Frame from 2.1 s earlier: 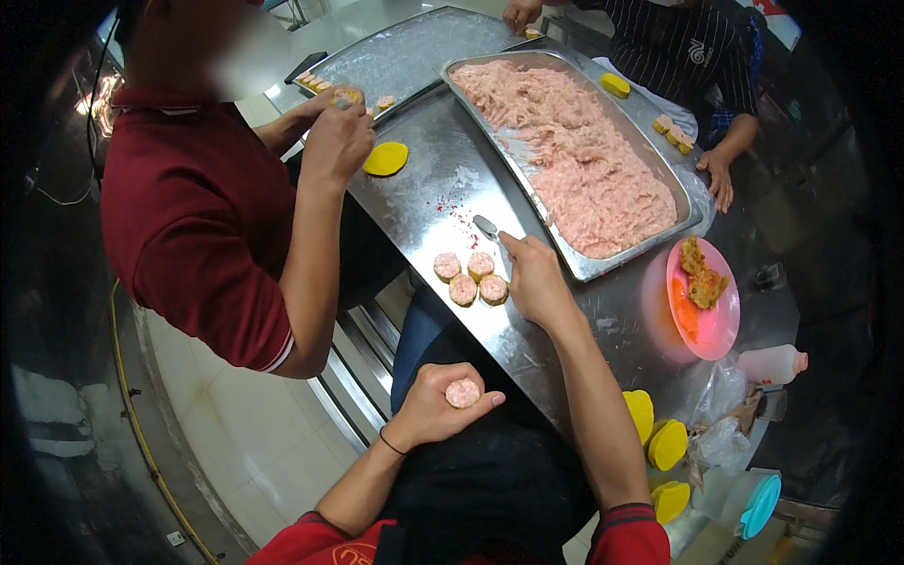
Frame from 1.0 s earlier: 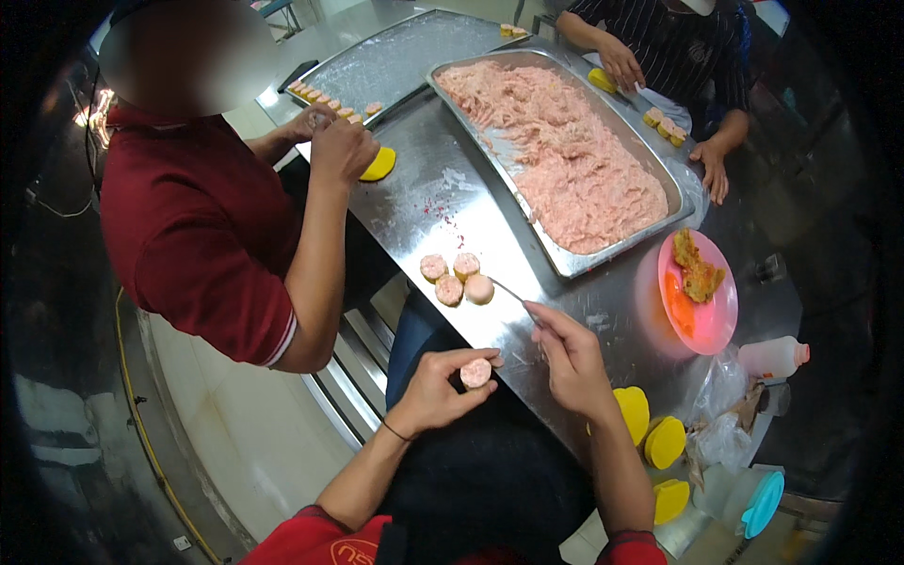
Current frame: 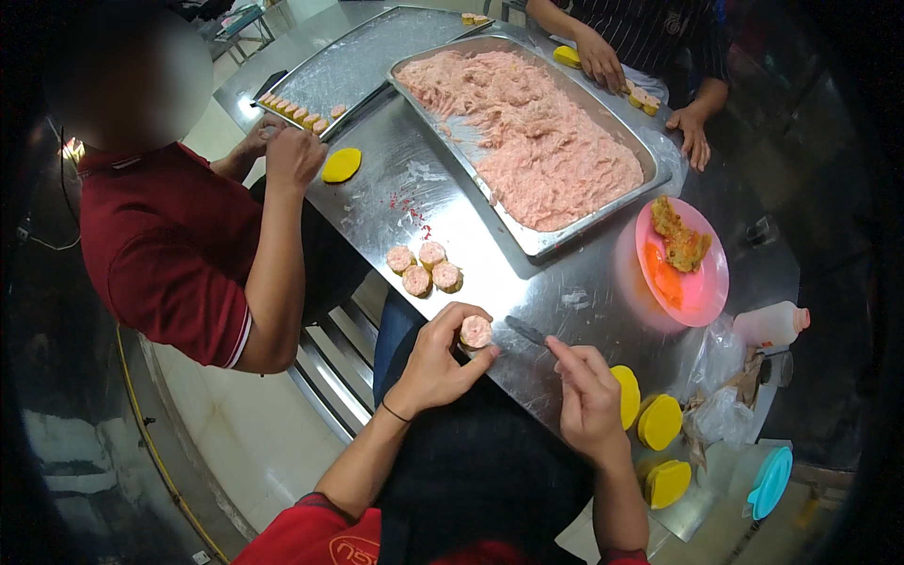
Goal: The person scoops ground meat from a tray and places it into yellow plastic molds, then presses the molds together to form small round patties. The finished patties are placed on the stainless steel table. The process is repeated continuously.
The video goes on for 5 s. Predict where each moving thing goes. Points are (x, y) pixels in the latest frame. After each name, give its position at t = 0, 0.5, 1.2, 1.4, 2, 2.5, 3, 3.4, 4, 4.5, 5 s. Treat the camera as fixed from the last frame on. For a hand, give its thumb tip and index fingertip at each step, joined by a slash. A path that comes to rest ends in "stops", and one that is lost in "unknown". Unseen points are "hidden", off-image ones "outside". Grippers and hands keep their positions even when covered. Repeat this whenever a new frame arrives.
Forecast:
small metal spatula: (527, 332) (562, 319) (658, 323) (658, 319) (624, 350) (582, 317) (613, 350) (630, 283) (569, 139) (580, 148) (582, 177)
meat dumpling in yellow wrapper: (475, 332) (473, 272) stops
yellow wrapper for a meat dumpling: hidden hidden (599, 394) (601, 393) (587, 381) (577, 340) (584, 352) (541, 324) (570, 336) (558, 334) (557, 336)
left hand: (495, 348)/(486, 322) (481, 287)/(473, 262) (569, 410)/(597, 364) (589, 405)/(597, 394) (582, 356)/(579, 351) (549, 335)/(553, 337) (583, 382)/(597, 354) (546, 330)/(548, 321) (562, 336)/(558, 330) stops
right hand: (567, 377)/(552, 342) (586, 359)/(581, 330) (644, 344)/(632, 337) (645, 340)/(632, 338) (609, 351)/(610, 349) (576, 348)/(587, 326) (595, 364)/(603, 374) (626, 317)/(616, 308) (594, 150)/(588, 145) (595, 161)/(593, 156) (591, 172)/(583, 177)

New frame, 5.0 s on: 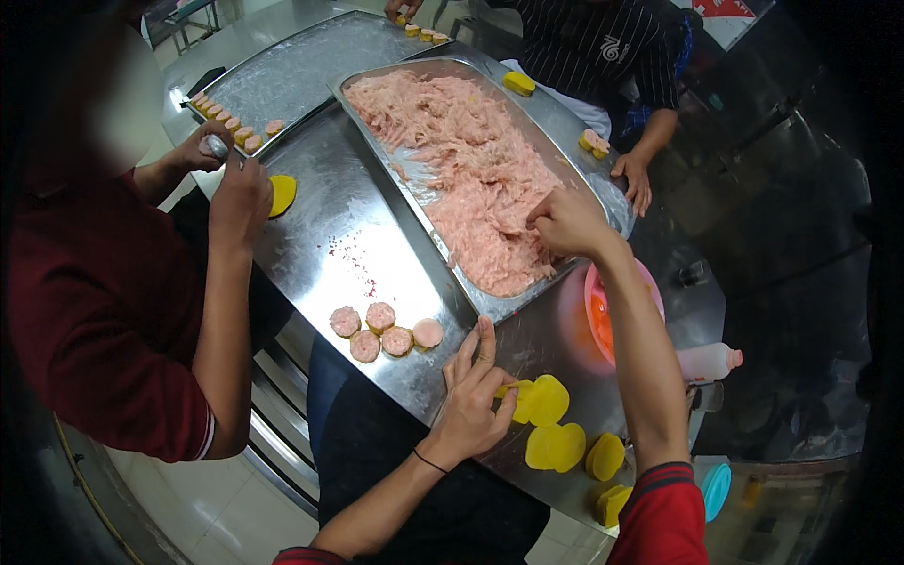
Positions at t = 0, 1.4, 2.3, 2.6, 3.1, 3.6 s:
small metal spatula: (531, 226) (500, 387) (494, 422) (502, 421) (528, 409) (500, 425)
yellow wrapper for a meat dumpling: (506, 390) (489, 382) (476, 426) (468, 425) (487, 424) (482, 436)
left hand: (511, 392)/(506, 387) (454, 358)/(498, 355) (503, 435)/(491, 418) (495, 437)/(475, 428) (509, 438)/(495, 423) (511, 438)/(490, 435)
right hand: (542, 222)/(531, 225) (524, 412)/(512, 386) (525, 432)/(505, 416) (541, 431)/(520, 415) (550, 415)/(550, 404) (513, 422)/(527, 423)

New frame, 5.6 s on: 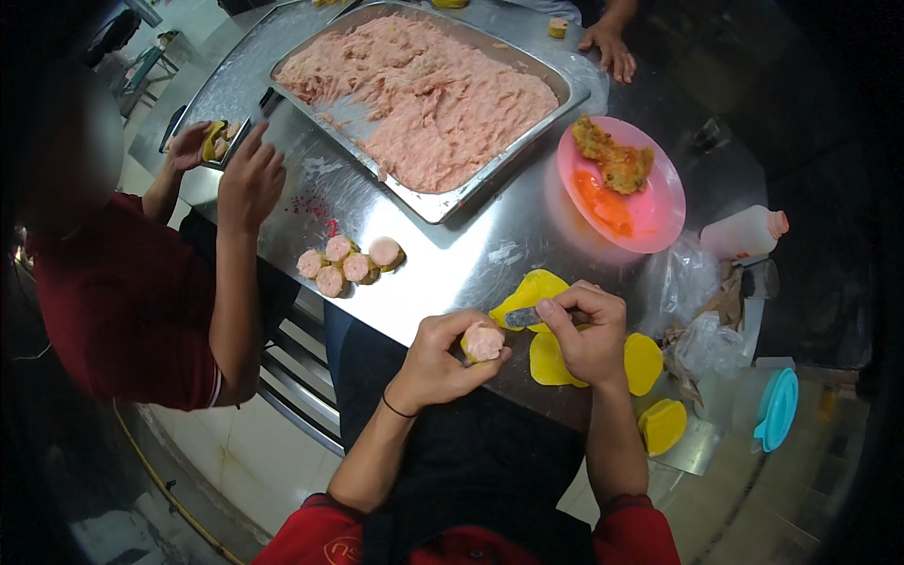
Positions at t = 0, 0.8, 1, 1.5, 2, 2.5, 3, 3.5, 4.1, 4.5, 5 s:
small metal spatula: (524, 318) (481, 339) (518, 317) (493, 343) (504, 342) (513, 333) (504, 333) (553, 278) (342, 212) (334, 211) (339, 223)
yellow wrapper for a meat dumpling: (483, 342) (473, 354) (472, 336) (471, 352) (480, 355) (469, 352) (467, 356) (446, 347) (407, 357) (404, 354) (397, 341)
left hand: (514, 350)/(498, 337) (507, 351)/(497, 334) (507, 348)/(497, 324) (508, 352)/(490, 343) (515, 363)/(502, 344) (511, 362)/(497, 340) (511, 358)/(491, 347) (484, 343)/(469, 336) (440, 351)/(423, 354) (436, 350)/(419, 349) (424, 338)/(406, 333)
right hand: (534, 309)/(549, 316) (505, 323)/(526, 329) (529, 310)/(542, 315) (504, 325)/(522, 328) (522, 325)/(534, 329) (525, 319)/(539, 323) (519, 321)/(537, 327) (553, 290)/(549, 281) (388, 230)/(374, 205) (374, 220)/(364, 209) (396, 235)/(370, 222)

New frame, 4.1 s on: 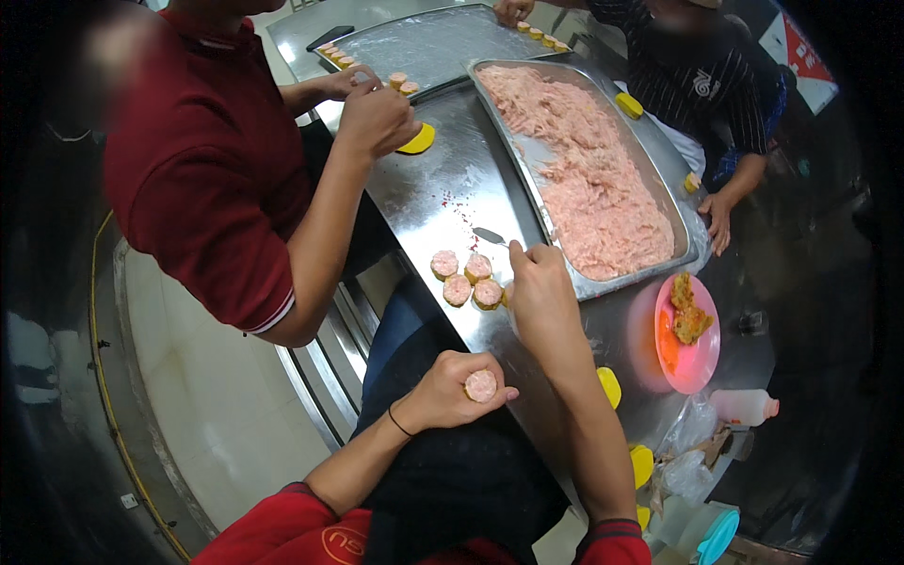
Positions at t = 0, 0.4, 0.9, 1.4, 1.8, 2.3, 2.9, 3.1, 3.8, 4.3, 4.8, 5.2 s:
small metal spatula: (490, 236) (472, 226) (489, 245) (510, 367) (518, 368) (560, 372) (572, 376) (564, 376) (554, 373) (571, 367) (652, 376) (650, 380)
yellow wrapper for a meat dumpling: (480, 386) (478, 382) (484, 369) (480, 367) (486, 369) (496, 345) (532, 300) (532, 300) (529, 290) (528, 287) (534, 290) (540, 293)
left hand: (513, 395)/(497, 390) (510, 392)/(494, 384) (510, 378)/(497, 366) (516, 378)/(499, 368) (516, 377)/(500, 369) (514, 371)/(513, 345) (532, 317)/(530, 290) (531, 313)/(531, 288) (526, 310)/(528, 282) (521, 305)/(524, 275) (547, 357)/(554, 325) (576, 385)/(574, 379)
right hand: (521, 275)/(519, 248) (503, 257)/(499, 242) (533, 286)/(515, 262) (561, 402)/(540, 367) (561, 407)/(550, 372) (582, 408)/(585, 378) (585, 406)/(590, 385) (580, 406)/(585, 385) (575, 403)/(577, 382) (588, 400)/(591, 380) (633, 398)/(637, 381) (627, 395)/(627, 385)

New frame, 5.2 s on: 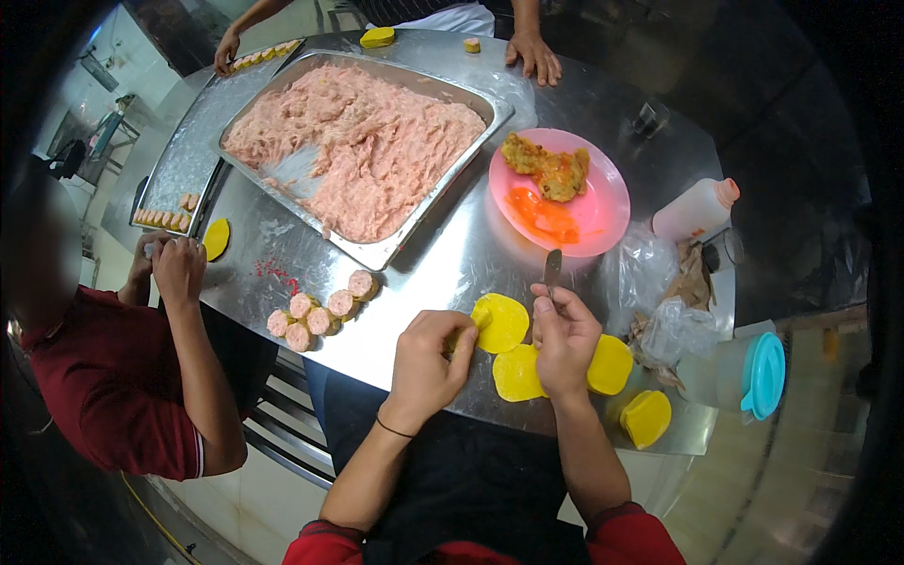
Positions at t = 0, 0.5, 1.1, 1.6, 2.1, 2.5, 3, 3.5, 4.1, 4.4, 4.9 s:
small metal spatula: (552, 268) (496, 307) (549, 287) (530, 316) (502, 251) (412, 118) (421, 140) (425, 137) (418, 148) (416, 169) (402, 165)
yellow wrapper for a meat dumpling: (472, 325) (477, 327) (494, 337) (481, 333) (438, 311) (457, 289) (462, 282) stops
left hand: (471, 332)/(467, 327) (466, 336)/(460, 314) (485, 355)/(476, 316) (475, 340)/(484, 315) (441, 324)/(445, 306) (454, 307)/(447, 287) (456, 299)/(446, 280) stops
right hand: (536, 302)/(531, 290) (486, 337)/(489, 306) (509, 326)/(522, 318) (503, 323)/(503, 303) (507, 283)/(499, 265) (442, 118)/(443, 116) (432, 141)/(426, 141) (437, 140)/(444, 139) (432, 150)/(437, 150) (432, 164)/(437, 165) (411, 163)/(420, 162)

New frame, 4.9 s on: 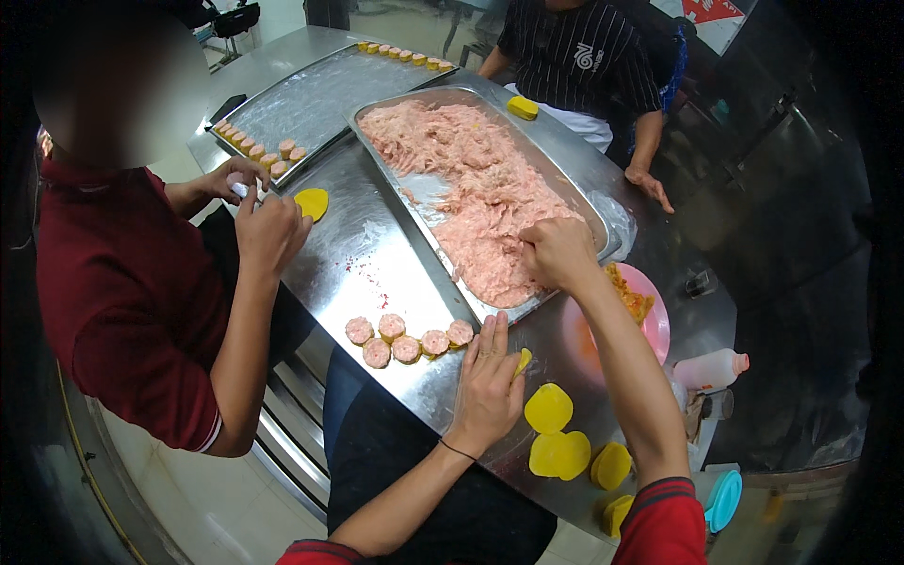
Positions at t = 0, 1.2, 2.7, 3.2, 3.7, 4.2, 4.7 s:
small metal spatula: (518, 243) (514, 252) (528, 359) (519, 375) (501, 410) (561, 380) (541, 217)
yellow wrapper for a meat dumpling: (523, 360) (522, 361) (527, 365) (512, 369) (486, 407) (486, 402) (494, 400)
left hand: (517, 373)/(517, 356) (519, 373)/(518, 357) (487, 348)/(530, 339) (479, 364)/(504, 340) (507, 433)/(496, 409) (512, 416)/(497, 406) (518, 411)/(504, 398)
right hand: (529, 246)/(533, 248) (530, 252)/(523, 250) (547, 393)/(545, 370) (541, 403)/(534, 384) (531, 424)/(518, 408) (590, 400)/(580, 384) (567, 235)/(563, 231)

